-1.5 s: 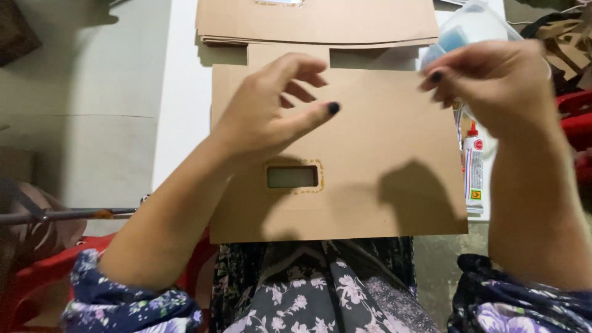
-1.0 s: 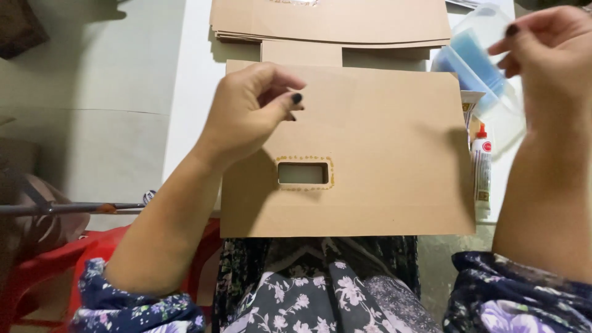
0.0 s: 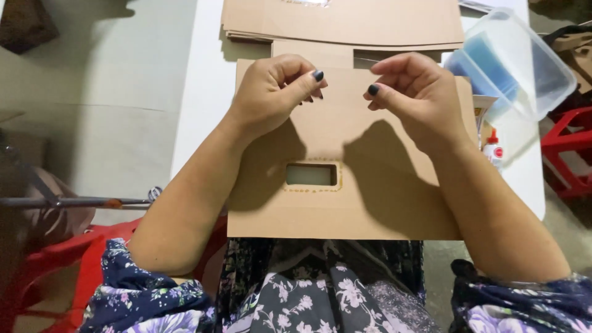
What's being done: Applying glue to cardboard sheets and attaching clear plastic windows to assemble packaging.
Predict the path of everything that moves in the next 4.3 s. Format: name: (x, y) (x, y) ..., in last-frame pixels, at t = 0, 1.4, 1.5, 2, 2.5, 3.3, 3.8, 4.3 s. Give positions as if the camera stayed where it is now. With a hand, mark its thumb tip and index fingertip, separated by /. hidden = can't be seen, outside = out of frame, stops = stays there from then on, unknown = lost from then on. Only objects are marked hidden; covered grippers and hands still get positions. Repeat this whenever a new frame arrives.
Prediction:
small clear plastic window film: (348, 78) (314, 179) (314, 179) (311, 177) stops
left hand: (320, 77)/(322, 90) (262, 174)/(260, 160) (267, 176)/(265, 161) (279, 177)/(279, 167) (280, 178)/(282, 168) (278, 177)/(280, 168) (279, 176)/(280, 168) (269, 171)/(276, 164)
right hand: (372, 88)/(375, 71) (344, 161)/(336, 154) (343, 161)/(335, 153) (342, 160)/(333, 154) (340, 158)/(335, 152) (348, 207)/(342, 189) (337, 213)/(342, 187) (330, 225)/(337, 187)

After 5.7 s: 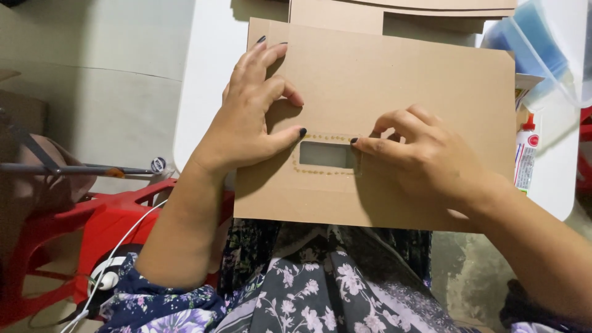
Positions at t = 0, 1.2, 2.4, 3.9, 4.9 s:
left hand: (297, 130)/(295, 110) (292, 130)/(294, 110) (293, 161)/(288, 144) (348, 171)/(349, 115) (285, 163)/(294, 81)
right hand: (381, 151)/(357, 142) (369, 136)/(354, 144) (369, 138)/(354, 144) (369, 140)/(353, 144) (366, 141)/(353, 146)

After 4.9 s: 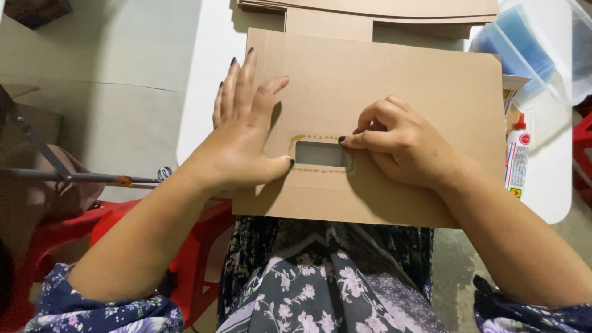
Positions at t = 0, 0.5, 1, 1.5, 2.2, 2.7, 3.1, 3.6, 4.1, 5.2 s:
left hand: (281, 160)/(288, 84) (280, 133)/(276, 68) (285, 168)/(291, 147) (289, 163)/(288, 155) (289, 161)/(287, 153) (287, 163)/(287, 154) (284, 163)/(287, 153) stops
right hand: (357, 139)/(345, 143) (356, 140)/(345, 143) (359, 138)/(345, 143) (366, 156)/(355, 153) (348, 186)/(332, 170) (348, 190)/(328, 171) (342, 192)/(321, 173) (320, 179)/(297, 169) (364, 184)/(346, 172) (370, 157)/(353, 143)

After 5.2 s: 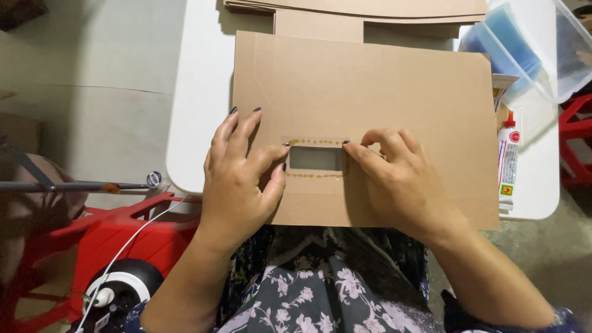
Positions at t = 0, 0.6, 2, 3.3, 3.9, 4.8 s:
left hand: (276, 169)/(283, 154) (274, 171)/(287, 148) (271, 170)/(285, 149) (276, 196)/(285, 179) (279, 177)/(287, 163) (313, 188)/(319, 180)
right hand: (368, 160)/(349, 146) (329, 157)/(303, 140) (360, 155)/(343, 145) (373, 183)/(354, 175) (371, 184)/(354, 175) (367, 185)/(352, 181)

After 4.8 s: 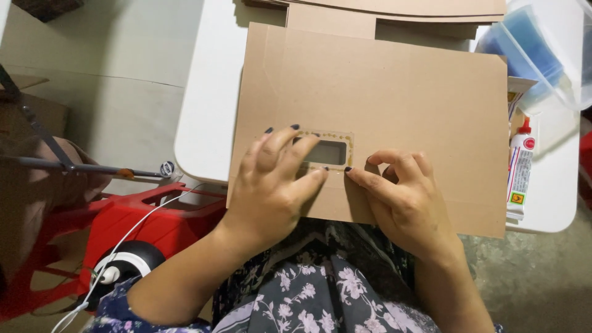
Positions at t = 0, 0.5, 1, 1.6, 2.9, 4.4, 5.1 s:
left hand: (311, 178)/(317, 170) (254, 160)/(267, 141) (251, 159)/(252, 120) (247, 161)/(256, 128) (253, 160)/(258, 132) (252, 155)/(253, 132) (262, 161)/(261, 129)
right hand: (365, 179)/(350, 174) (371, 177)/(352, 174) (369, 178)/(352, 172) (368, 177)/(351, 171) (369, 167)/(349, 146) (367, 159)/(349, 144) (366, 160)/(349, 146)

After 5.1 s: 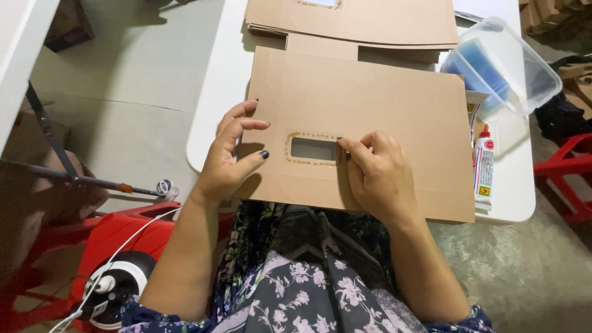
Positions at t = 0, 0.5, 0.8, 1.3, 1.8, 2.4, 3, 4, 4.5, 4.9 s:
left hand: (267, 155)/(267, 127) (304, 134)/(306, 92) (335, 138)/(347, 96) (298, 134)/(310, 85) (286, 130)/(301, 88) (300, 132)/(328, 87) (292, 131)/(323, 97) (281, 132)/(309, 89) (292, 126)/(309, 89) (293, 128)/(311, 90)
right hand: (356, 155)/(341, 142) (355, 155)/(342, 143) (357, 155)/(341, 142) (360, 155)/(342, 141) (359, 162)/(338, 150) (354, 157)/(342, 141) (363, 159)/(339, 141) (361, 150)/(344, 147) (355, 164)/(343, 160) (335, 173)/(317, 161)

